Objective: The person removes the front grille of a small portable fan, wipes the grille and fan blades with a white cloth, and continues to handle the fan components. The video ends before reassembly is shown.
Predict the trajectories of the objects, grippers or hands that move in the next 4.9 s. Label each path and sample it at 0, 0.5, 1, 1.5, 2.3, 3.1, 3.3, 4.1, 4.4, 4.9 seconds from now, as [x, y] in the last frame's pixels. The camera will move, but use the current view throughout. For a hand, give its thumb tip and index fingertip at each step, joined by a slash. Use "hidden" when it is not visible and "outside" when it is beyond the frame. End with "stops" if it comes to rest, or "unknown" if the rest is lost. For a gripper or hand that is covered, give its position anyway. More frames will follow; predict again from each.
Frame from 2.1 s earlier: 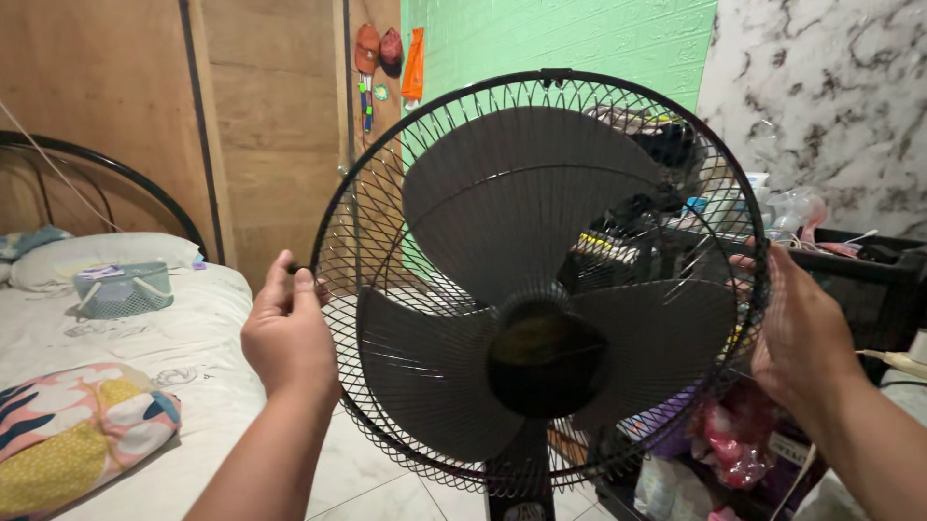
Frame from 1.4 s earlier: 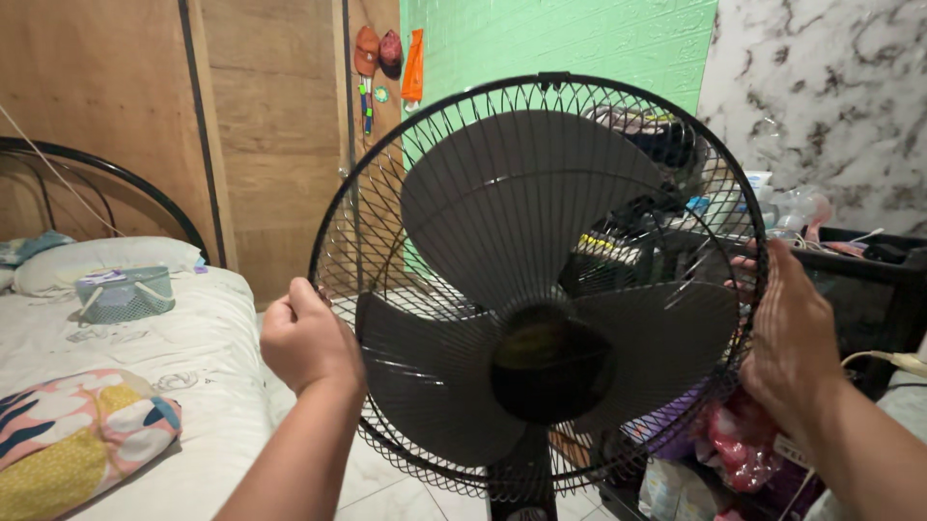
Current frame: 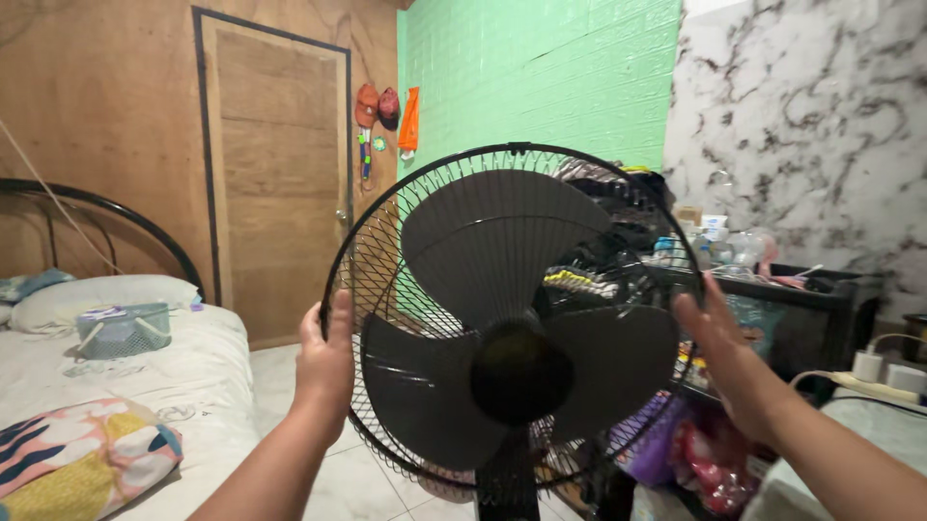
black pedestal fan: [519, 372] [519, 372] [515, 354] [512, 339] [503, 328] [504, 352] [510, 357] [389, 364] stops
left hand: [342, 295]/[321, 305] [382, 323]/[311, 297] [384, 301]/[315, 290] [377, 292]/[312, 286] [386, 294]/[320, 287] [392, 316]/[332, 316] [406, 320]/[343, 322] [645, 376]/[616, 353] [663, 365]/[628, 348] [716, 386]/[677, 367]
right hand: [683, 298]/[700, 274] [675, 342]/[713, 319] [655, 315]/[690, 301] [644, 296]/[661, 285] [614, 290]/[647, 277] [622, 322]/[654, 303] [625, 324]/[658, 306] [671, 392]/[683, 361] [714, 402]/[727, 368] [759, 406]/[774, 374]

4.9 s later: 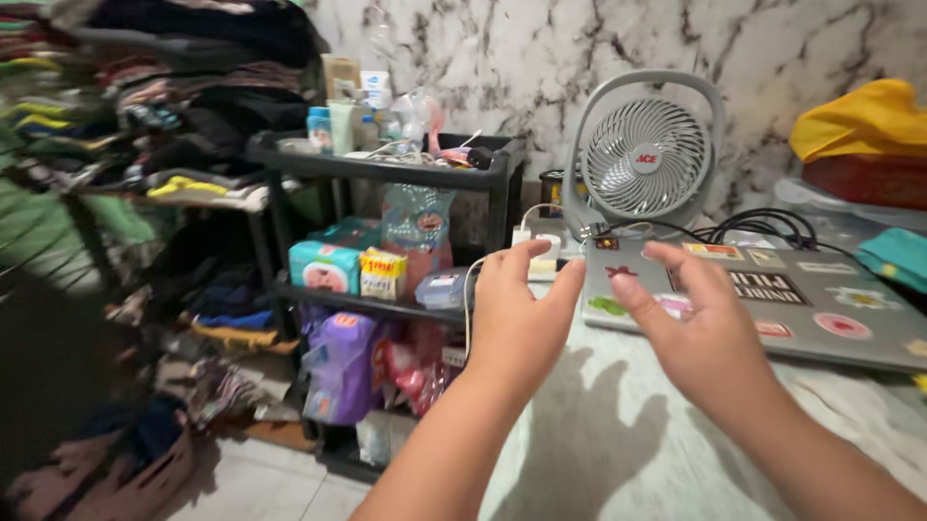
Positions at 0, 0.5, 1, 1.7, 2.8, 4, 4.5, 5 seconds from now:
small gray ACE portable fan: [646, 156] [646, 156] [646, 156] [796, 359] outside outside outside outside
left hand: [576, 268]/[544, 247] [580, 269]/[545, 254] [610, 279]/[499, 234] [638, 310]/[572, 280] [762, 263]/[679, 239] outside/[895, 244] outside/[814, 289] outside/[811, 277]
right hand: [621, 289]/[650, 252] [673, 333]/[697, 291] [710, 334]/[774, 271] [752, 338]/[786, 294] [923, 308]/outside outside outside outside

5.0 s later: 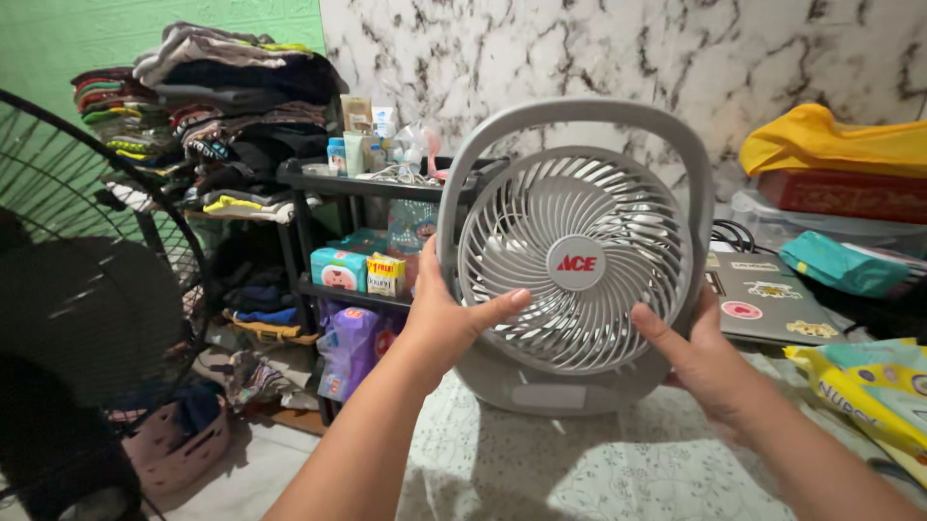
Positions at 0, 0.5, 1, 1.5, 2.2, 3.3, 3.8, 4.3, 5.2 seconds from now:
left hand: [525, 301]/[448, 230] [477, 245]/[442, 225] [477, 243]/[453, 230] [472, 244]/[453, 232] [468, 220]/[453, 248] [470, 217]/[460, 246] [470, 218]/[461, 250] stops
right hand: [640, 308]/[686, 277] [596, 415]/[689, 288] [595, 408]/[693, 297] [593, 409]/[691, 300] [592, 407]/[693, 299] stops

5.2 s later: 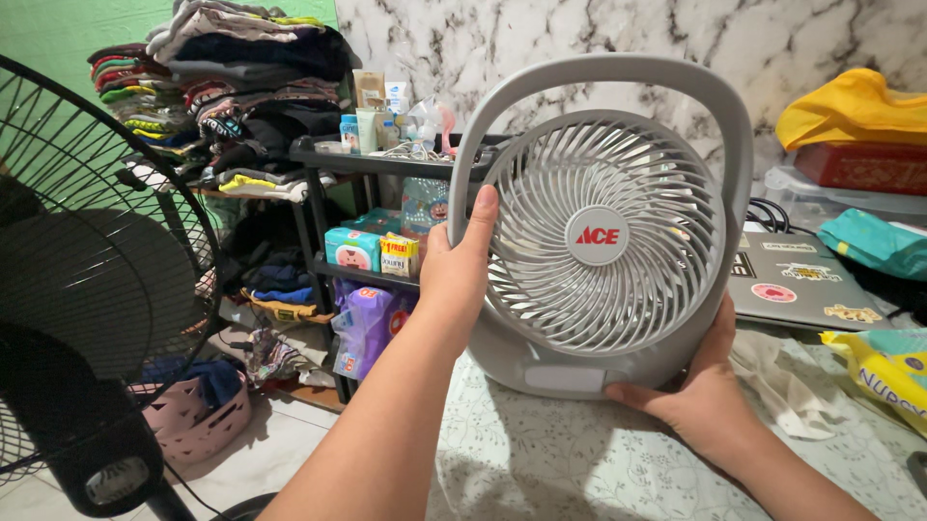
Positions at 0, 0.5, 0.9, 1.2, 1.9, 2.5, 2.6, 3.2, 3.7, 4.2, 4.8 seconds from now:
small gray ACE portable fan: [597, 234] [595, 236] [597, 236] [597, 236] [597, 234] [611, 230] [615, 231] [605, 234] stops
white cloth: [782, 386] [782, 386] [782, 386] [782, 386] [782, 386] [802, 394] [811, 321] [585, 84] [639, 92] [687, 100] [706, 151]
left hand: [490, 196]/[477, 232] [490, 196]/[477, 229] [490, 195]/[479, 231] [490, 196]/[479, 234] [490, 197]/[473, 229] [504, 203]/[478, 227] [504, 202]/[475, 231] [477, 116]/[499, 116] [465, 119]/[492, 122] [468, 115]/[496, 132] [467, 118]/[494, 137]
right hand: [612, 387]/[722, 282] [613, 390]/[721, 278] [615, 391]/[723, 281] [616, 394]/[726, 281] [631, 398]/[724, 268] [798, 365]/[788, 368] [806, 284]/[827, 280] [585, 46]/[579, 35] [482, 88]/[483, 85] [712, 53]/[696, 61] [500, 98]/[489, 79]

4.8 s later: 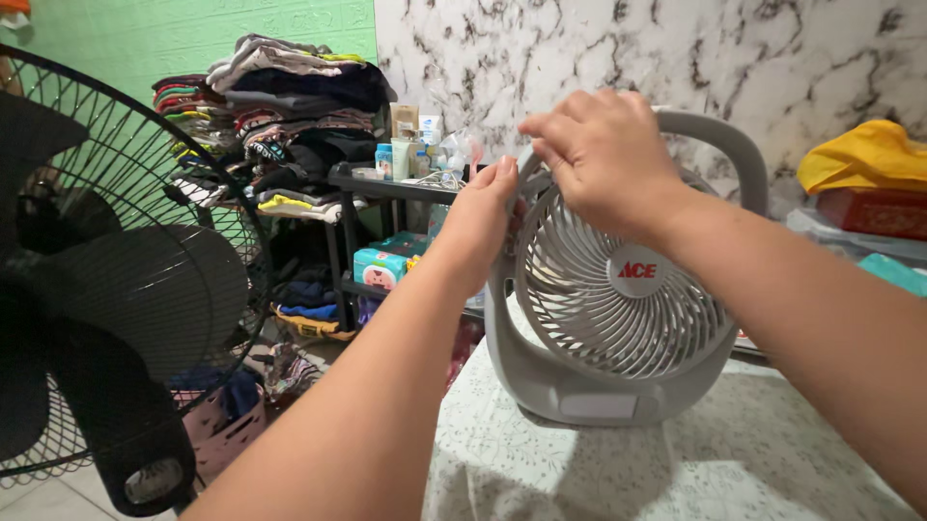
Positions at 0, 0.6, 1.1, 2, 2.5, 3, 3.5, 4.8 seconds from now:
white cloth: [729, 199] [744, 238] [680, 399] [590, 420] [656, 444] [652, 421] stops
left hand: [510, 161]/[532, 178] [508, 160]/[536, 173] [547, 161]/[531, 178] [522, 156]/[534, 181] [519, 155]/[537, 190] [544, 169]/[545, 205] [540, 183]/[547, 207] [542, 186]/[547, 197]
right hand: [542, 147]/[533, 130] [763, 217]/[745, 233] [674, 425]/[693, 393] [614, 423]/[613, 412] [674, 420]/[678, 406] [593, 302]/[595, 204] [575, 286]/[598, 201] [608, 278]/[654, 248]

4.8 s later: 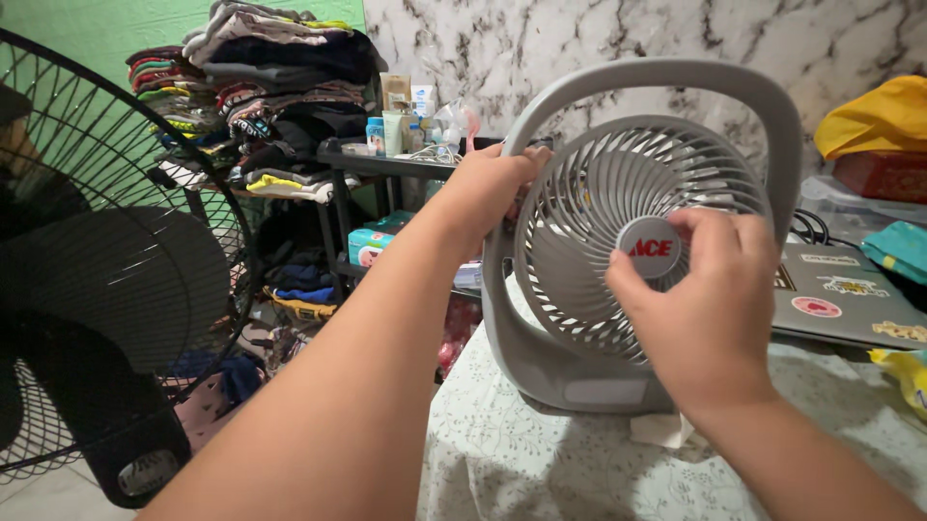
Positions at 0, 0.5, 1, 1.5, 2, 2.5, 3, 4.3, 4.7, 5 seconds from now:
left hand: [545, 154]/[551, 167] [547, 155]/[553, 163] [548, 160]/[557, 167] [558, 131]/[557, 175] [535, 105]/[558, 163] [543, 121]/[550, 171] [548, 122]/[549, 178] stops
right hand: [620, 256]/[673, 222] [586, 227]/[700, 148] [565, 235]/[604, 160] [613, 212]/[660, 143] [744, 142]/[774, 103] [661, 154]/[701, 119] [606, 173]/[694, 111] [602, 203]/[673, 114] [613, 173]/[677, 115] [611, 175]/[679, 106]

